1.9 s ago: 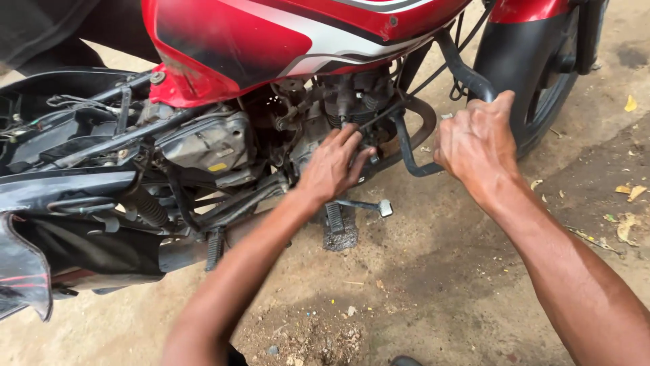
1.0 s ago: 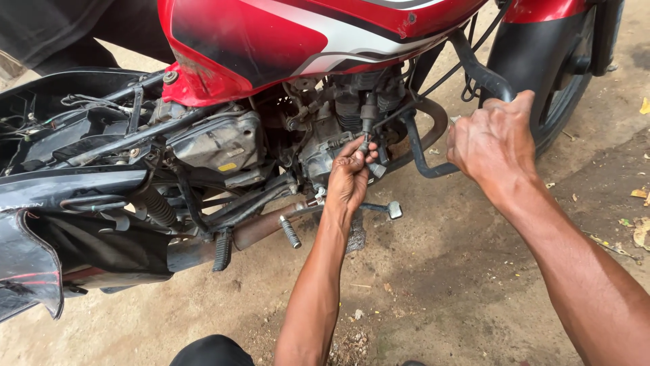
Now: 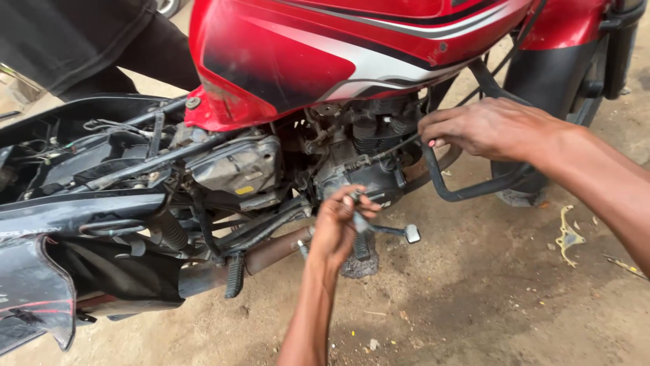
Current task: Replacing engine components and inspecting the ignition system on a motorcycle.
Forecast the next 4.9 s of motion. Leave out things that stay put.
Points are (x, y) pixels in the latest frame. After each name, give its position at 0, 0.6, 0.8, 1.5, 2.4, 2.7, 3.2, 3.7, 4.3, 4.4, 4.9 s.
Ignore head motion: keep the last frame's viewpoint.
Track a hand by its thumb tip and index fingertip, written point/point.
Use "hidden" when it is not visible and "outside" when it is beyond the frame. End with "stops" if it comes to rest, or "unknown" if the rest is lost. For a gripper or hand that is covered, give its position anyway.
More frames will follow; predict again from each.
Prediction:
grey L-shaped spark plug cap: (359, 213) (391, 260) (391, 266) (345, 192) (313, 240) hidden hidden hidden hidden (396, 161) (394, 159)
dusty brown-black spark plug cap: hidden hidden hidden (428, 129) (390, 124) (400, 151) (404, 150) (408, 149) (410, 150) (406, 155) (403, 150)
left hand: (350, 199)/(363, 189) (376, 242)/(394, 236) (375, 248)/(393, 244) (347, 195)/(354, 192) (303, 244)/(288, 239) (318, 231)/(314, 231) (438, 108)/(437, 119) (425, 112)/(421, 124) (424, 115)/(423, 119) (423, 117)/(422, 120) (422, 114)/(418, 123)
right hand: (457, 145)/(427, 142) (438, 151)/(419, 147) (438, 152)/(420, 147) (453, 152)/(458, 146) (410, 120)/(382, 118) (411, 135)/(399, 142) (441, 155)/(427, 126) (427, 136)/(415, 144) (410, 154)/(441, 143) (429, 134)/(434, 139) (439, 126)/(418, 140)

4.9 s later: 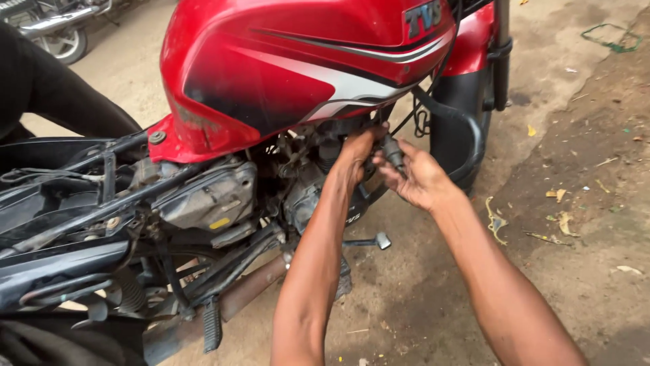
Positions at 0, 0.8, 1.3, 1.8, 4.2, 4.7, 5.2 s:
dusty brown-black spark plug cap: (392, 153) (394, 154) (394, 150) (431, 180) outside outside hidden
right hand: (409, 132)/(389, 147) (408, 139)/(388, 150) (404, 139)/(387, 145) (412, 185)/(420, 168) outside outside outside

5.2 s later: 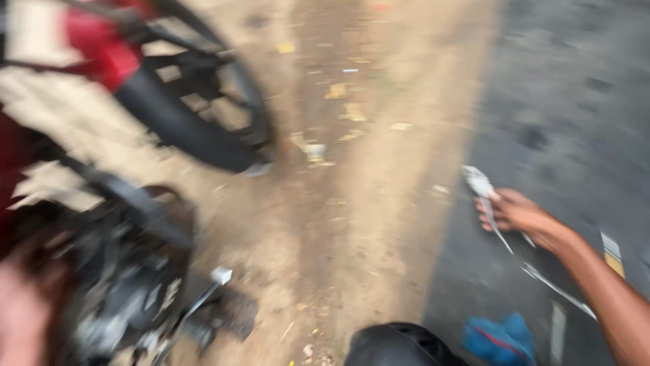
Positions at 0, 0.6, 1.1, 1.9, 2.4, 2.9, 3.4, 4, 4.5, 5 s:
steel combination pliers: (485, 195) (331, 219) (89, 259) (21, 259) (21, 262) (45, 251) (52, 240) (43, 246) (120, 314) (83, 281)
right hand: (491, 196)/(483, 204) (341, 262)/(320, 240) (143, 268)/(166, 267) (82, 247)/(29, 235) (70, 246)/(26, 237) (65, 245)/(59, 220) (64, 248)/(58, 211) (46, 251)/(77, 217) (138, 310)/(159, 300) (99, 281)/(98, 305)

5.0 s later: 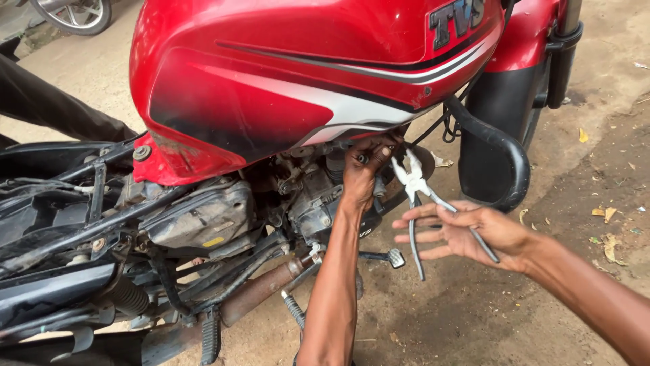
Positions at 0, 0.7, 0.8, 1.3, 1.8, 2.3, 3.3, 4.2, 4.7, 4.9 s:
grey L-shaped spark plug cap: (364, 160) (369, 156) (369, 156) (363, 157) (356, 155) (352, 153) (353, 151) (349, 154) (367, 180) (374, 178)
steel combination pliers: (420, 193) (414, 184) (414, 185) (401, 208) (432, 177) (417, 174) (414, 174) hidden hidden hidden
left hand: (392, 152)/(393, 144) (398, 152)/(398, 144) (398, 153)/(398, 144) (394, 153)/(392, 142) (389, 154)/(385, 144) (380, 148)/(378, 142) (384, 149)/(380, 141) (378, 149)/(375, 141) (367, 138)/(375, 132) (360, 136)/(376, 131)
right hand: (437, 204)/(404, 214) (425, 202)/(419, 222) (423, 202)/(420, 222) (414, 231)/(409, 238) (431, 206)/(419, 200) (427, 202)/(420, 205) (422, 196)/(420, 215) unknown

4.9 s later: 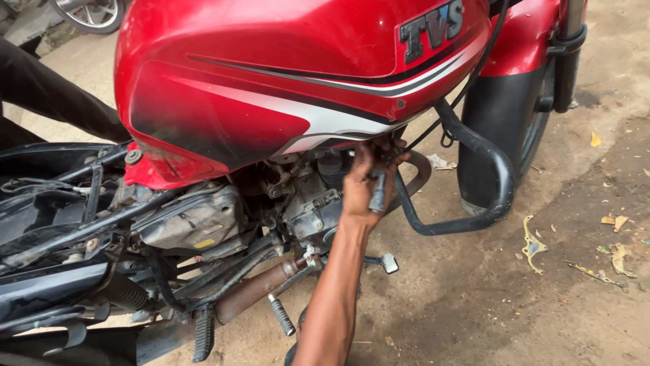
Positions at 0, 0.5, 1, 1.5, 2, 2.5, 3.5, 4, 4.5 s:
grey L-shaped spark plug cap: (379, 191) (411, 194) (449, 244) (441, 273) (482, 246) (480, 249) (509, 244) (623, 113) (426, 137)
left hand: (364, 146)/(382, 141) (396, 147)/(395, 123) (401, 181)/(397, 141) (409, 168)/(400, 139) (412, 166)/(402, 142) (411, 166)/(403, 141) (409, 170)/(400, 144) (405, 151)/(415, 138) (407, 150)/(410, 145)

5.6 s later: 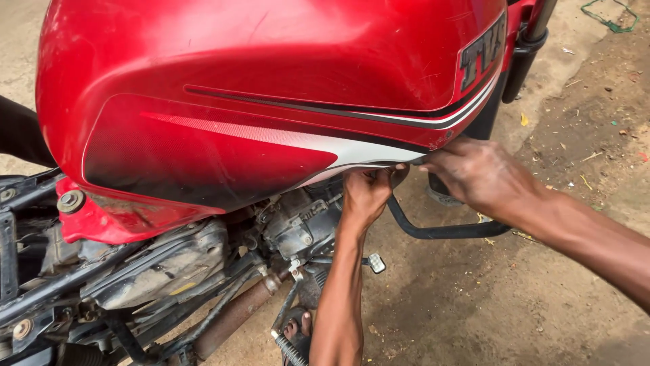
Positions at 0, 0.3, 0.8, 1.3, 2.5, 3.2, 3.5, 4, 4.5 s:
right hand: (438, 165)/(431, 162) (451, 162)/(438, 161) (451, 169)/(431, 162) (438, 166)/(434, 159) (427, 165)/(427, 154) (425, 162)/(428, 193) (427, 172)/(442, 154) (421, 158)/(429, 179) (431, 168)/(422, 150)

